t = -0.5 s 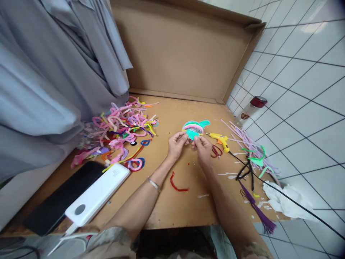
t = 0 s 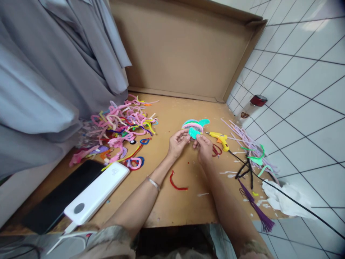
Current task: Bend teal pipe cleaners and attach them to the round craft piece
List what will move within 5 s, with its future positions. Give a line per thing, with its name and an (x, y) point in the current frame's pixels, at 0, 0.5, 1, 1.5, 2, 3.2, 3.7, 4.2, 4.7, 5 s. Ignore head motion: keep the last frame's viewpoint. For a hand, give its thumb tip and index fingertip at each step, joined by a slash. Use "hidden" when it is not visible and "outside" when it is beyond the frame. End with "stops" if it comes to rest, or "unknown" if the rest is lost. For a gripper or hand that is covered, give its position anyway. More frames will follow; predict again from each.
small coiled teal pipe cleaner piece: (194, 133) (191, 134) (190, 134) (190, 134) (188, 138) (189, 136) (188, 136) (186, 137) (186, 139) (188, 139)
left hand: (191, 137)/(190, 132) (191, 136)/(187, 137) (191, 136)/(187, 137) (192, 137)/(189, 138) (188, 133)/(187, 135) (190, 134)/(187, 142) (190, 135)/(185, 143) (185, 135)/(184, 142) (184, 137)/(185, 143) (186, 137)/(187, 143)
right hand: (196, 134)/(196, 141) (196, 132)/(193, 141) (195, 136)/(192, 131) (193, 136)/(192, 133) (190, 138)/(190, 137) (194, 137)/(191, 136) (194, 139)/(189, 138) (193, 142)/(192, 133) (189, 145)/(188, 137) (190, 144)/(189, 138)

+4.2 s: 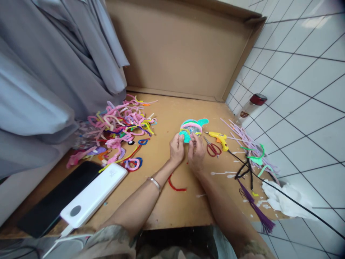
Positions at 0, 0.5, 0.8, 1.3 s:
right hand: (192, 142)/(191, 133) (188, 145)/(188, 137) (189, 145)/(188, 138) (190, 143)/(188, 141)

